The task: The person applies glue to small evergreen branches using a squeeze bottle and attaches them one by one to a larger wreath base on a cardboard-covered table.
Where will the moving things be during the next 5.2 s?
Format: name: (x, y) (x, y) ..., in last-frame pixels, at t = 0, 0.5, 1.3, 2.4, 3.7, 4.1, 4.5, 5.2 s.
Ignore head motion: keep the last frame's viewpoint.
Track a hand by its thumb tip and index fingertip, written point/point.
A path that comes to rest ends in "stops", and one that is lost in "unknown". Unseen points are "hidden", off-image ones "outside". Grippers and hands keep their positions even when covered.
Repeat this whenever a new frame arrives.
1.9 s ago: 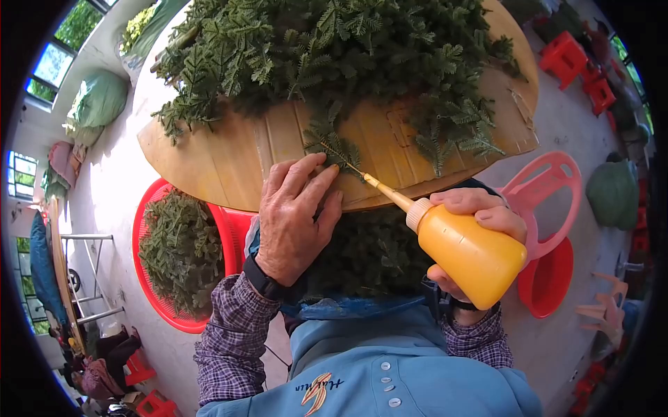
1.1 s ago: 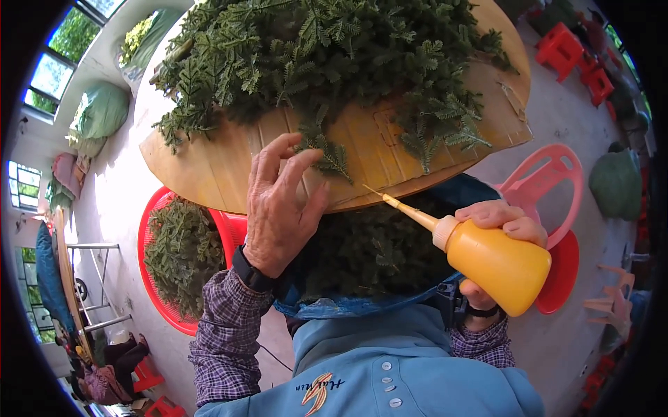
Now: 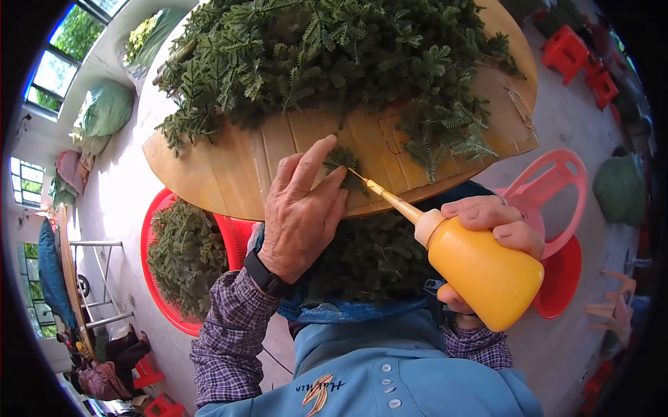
yellow glue squeeze bottle: (479, 267) (441, 246) (442, 258) (481, 301) (528, 249) (529, 248) (446, 246) (425, 238)
right hand: (427, 297)/(505, 233) (383, 266)/(453, 210) (388, 280)/(452, 225) (432, 329)/(498, 274) (487, 285)/(546, 211) (482, 289)/(547, 209) (389, 285)/(456, 216) (374, 263)/(430, 202)

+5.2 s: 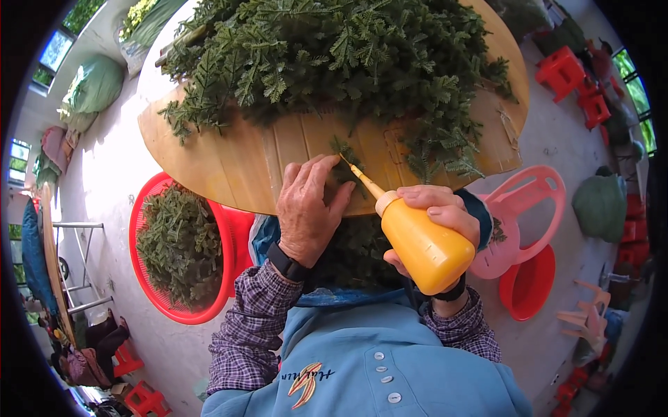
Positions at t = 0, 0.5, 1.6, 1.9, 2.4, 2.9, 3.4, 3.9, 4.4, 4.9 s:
yellow glue squeeze bottle: (424, 241) (434, 251) (464, 280) (497, 279) (493, 260) (492, 259) (492, 260) (428, 249) (409, 239) (428, 250)
small evergreen sprig: (345, 161) (348, 162) (348, 164) (375, 221) hidden hidden hidden hidden hidden hidden
left hand: (345, 187)/(337, 159) (343, 184)/(337, 165) (338, 183)/(334, 170) (359, 229)/(361, 210) (283, 136)/(272, 104) (290, 164)/(293, 157) (310, 188)/(308, 168) (319, 199)/(320, 177) (321, 200)/(321, 176) unknown
right hand: (379, 259)/(431, 213) (389, 270)/(443, 226) (425, 307)/(477, 257) (463, 305)/(512, 256) (458, 288)/(506, 233) (458, 288)/(505, 231) (457, 289)/(509, 230) (383, 277)/(438, 217) (365, 262)/(415, 207) (385, 273)/(436, 224)

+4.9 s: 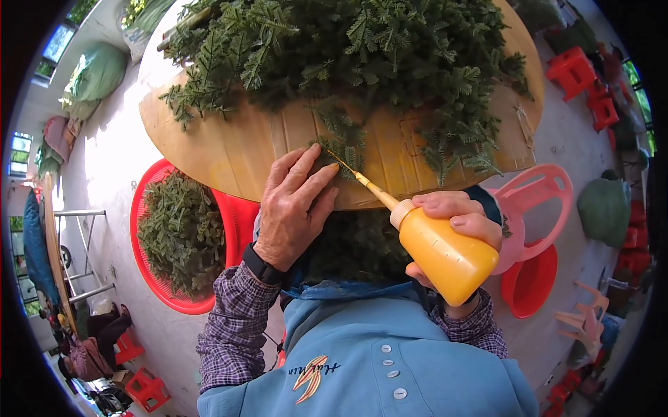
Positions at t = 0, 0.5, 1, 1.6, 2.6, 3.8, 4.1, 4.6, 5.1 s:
yellow glue squeeze bottle: (445, 251) (463, 265) (474, 276) (501, 264) (501, 256) (505, 247) (507, 251) (462, 244) (455, 245)
small evergreen sprig: (341, 124) (341, 124) (341, 124) (341, 124) (341, 145) (358, 150) (359, 150) (367, 147) (367, 147)
right hand: (398, 273)/(455, 225) (418, 288)/(473, 241) (431, 297)/(487, 251) (467, 294)/(518, 236) (467, 287)/(516, 227) (467, 276)/(521, 216) (468, 280)/(523, 220) (409, 261)/(478, 217) (404, 263)/(471, 218)

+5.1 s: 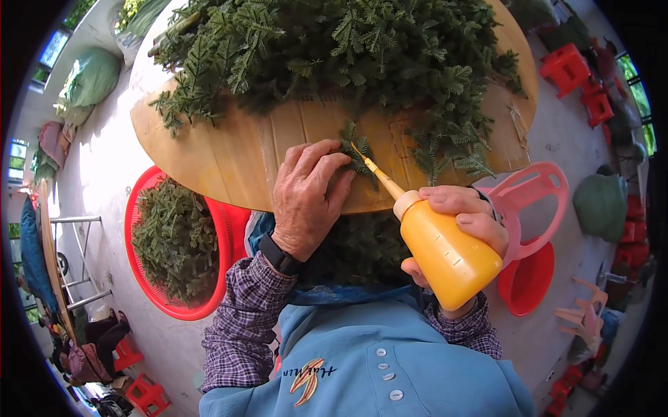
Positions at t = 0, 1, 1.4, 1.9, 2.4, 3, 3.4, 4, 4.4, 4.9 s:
yellow glue squeeze bottle: (447, 250) (460, 274) (464, 279) (469, 286) (526, 276) (515, 247) (509, 246) (504, 242) (509, 261) (510, 278)
small evergreen sprig: (357, 150) (359, 153) (360, 153) (361, 156) (358, 211) hidden hidden hidden hidden hidden
left hand: (344, 173)/(344, 157) (344, 172)/(343, 161) (345, 172)/(343, 163) (345, 171)/(342, 163) (341, 224)/(334, 214) (386, 212)/(406, 182) (391, 211)/(411, 171) stops
right hand: (394, 269)/(462, 223) (409, 292)/(477, 254) (413, 293)/(481, 258) (420, 304)/(484, 266) (497, 307)/(536, 244) (474, 257)/(532, 224) (462, 256)/(522, 225) (458, 251)/(517, 218) (467, 276)/(522, 241) (468, 295)/(522, 259)

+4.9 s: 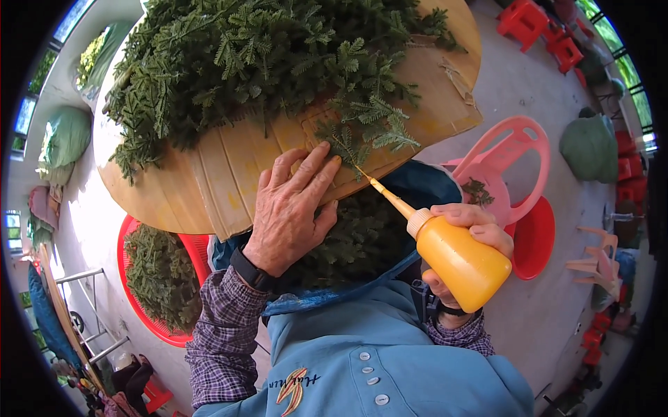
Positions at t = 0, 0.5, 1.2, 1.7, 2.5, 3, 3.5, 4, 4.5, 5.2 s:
yellow glue squeeze bottle: (460, 260) (497, 268) (495, 215) (429, 218) (344, 260) (344, 260) (367, 280) (392, 297) (489, 251) (497, 245)
small evergreen sprig: (395, 136) (395, 136) (382, 132) (259, 153) (267, 171) (267, 171) (271, 173) (272, 174) hidden hidden
small evergreen sprig: (375, 111) (375, 111) (375, 111) (375, 111) (375, 111) (375, 111) (375, 111) (375, 111) (375, 111) (348, 138)
left hand: (325, 204)/(334, 160) (332, 197)/(337, 150) (353, 181)/(357, 139) (252, 178)/(253, 165) (268, 188)/(254, 164) (268, 189)/(255, 162) (268, 189)/(255, 163) (266, 188)/(255, 163) (311, 211)/(325, 175) (324, 190)/(354, 159)
right hand: (410, 286)/(473, 234) (461, 299)/(511, 236) (473, 232)/(517, 176) (373, 250)/(444, 180) (307, 289)/(349, 234) (307, 283)/(345, 234) (325, 298)/(372, 257) (349, 317)/(400, 275) (469, 293)/(505, 210) unknown

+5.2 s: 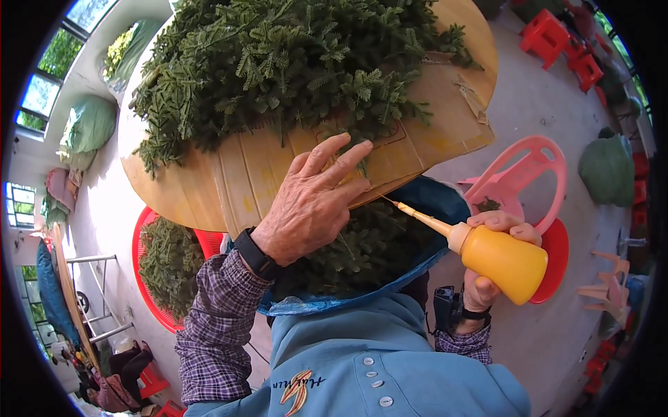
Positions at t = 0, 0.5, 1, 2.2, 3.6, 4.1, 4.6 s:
yellow glue squeeze bottle: (494, 265) (500, 262) (476, 256) (343, 241) (461, 289) (483, 254) (484, 255)
small evergreen sprig: (357, 152) (339, 156) (290, 180) (299, 169) (330, 227) hidden hidden
small evergreen sprig: hidden hidden (346, 145) (346, 145) (346, 145) (343, 145) (320, 159)
left hand: (335, 200)/(365, 172) (345, 196)/(349, 178) (301, 202)/(292, 181) (305, 193)/(278, 161) (314, 232)/(314, 204) (323, 203)/(326, 168) (301, 210)/(306, 180)

